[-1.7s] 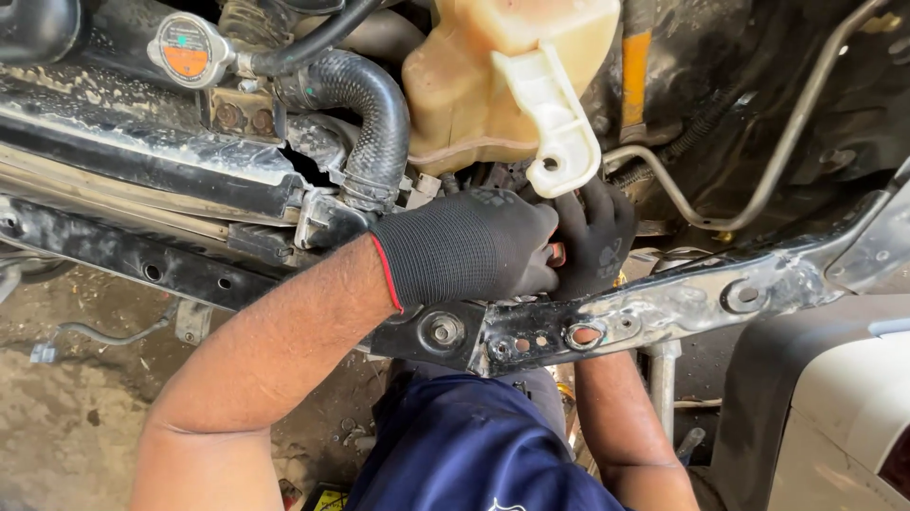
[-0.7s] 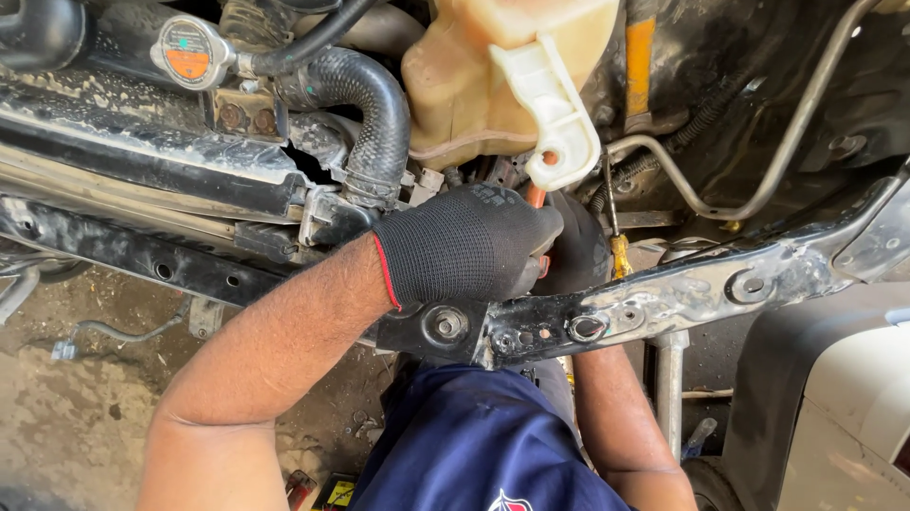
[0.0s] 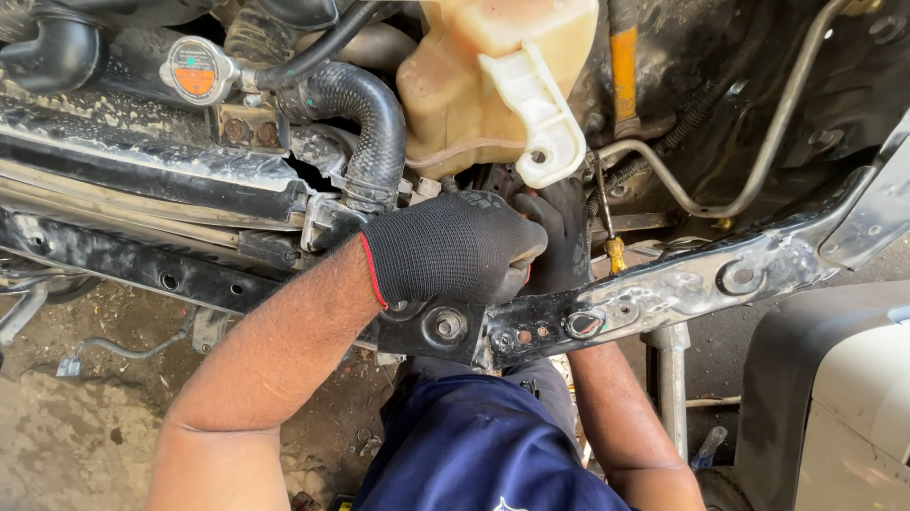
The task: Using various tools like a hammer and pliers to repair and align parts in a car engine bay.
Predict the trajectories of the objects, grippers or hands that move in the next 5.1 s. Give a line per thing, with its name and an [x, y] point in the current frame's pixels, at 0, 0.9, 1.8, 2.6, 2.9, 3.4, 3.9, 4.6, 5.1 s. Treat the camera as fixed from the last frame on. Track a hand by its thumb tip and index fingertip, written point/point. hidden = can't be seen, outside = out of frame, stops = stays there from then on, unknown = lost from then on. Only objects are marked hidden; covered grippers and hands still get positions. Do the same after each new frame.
left hand: [515, 280]/[507, 270] [509, 276]/[497, 281] [533, 263]/[519, 238] [538, 259]/[531, 240] [539, 265]/[535, 237] [527, 247]/[529, 230] [535, 253]/[529, 232] [520, 258]/[519, 252] [566, 240]/[553, 222]
right hand: [495, 232]/[521, 193] [496, 249]/[522, 213] [507, 251]/[534, 210] [507, 231]/[539, 182] [513, 224]/[541, 184] [519, 227]/[540, 196] [522, 224]/[542, 194] [524, 207]/[548, 169] [525, 205]/[551, 168]

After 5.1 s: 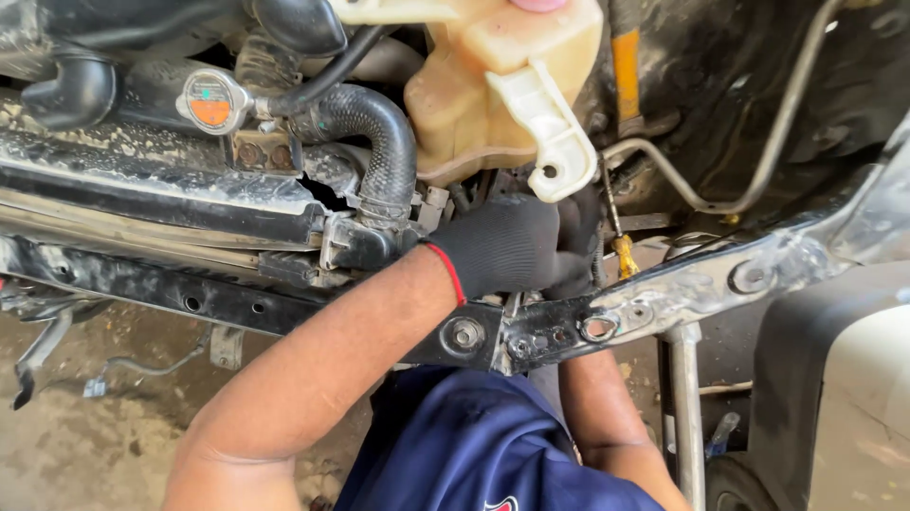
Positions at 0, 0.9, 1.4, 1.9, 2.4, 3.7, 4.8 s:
orange-handled pliers: [523, 281] [544, 254] [559, 260] [563, 242] [576, 236] [640, 234] [659, 372]
left hand: [563, 256]/[551, 237] [561, 257]/[555, 215] [593, 272]/[564, 248] [587, 264]/[554, 252] [612, 230]/[628, 169] [588, 294]/[539, 302] [608, 359]/[587, 338]
right hand: [523, 220]/[546, 184] [610, 195]/[580, 179] [663, 155]/[634, 186] [658, 140]/[627, 165] [642, 165]/[595, 150] [750, 194]/[704, 160] [772, 372]/[733, 337]

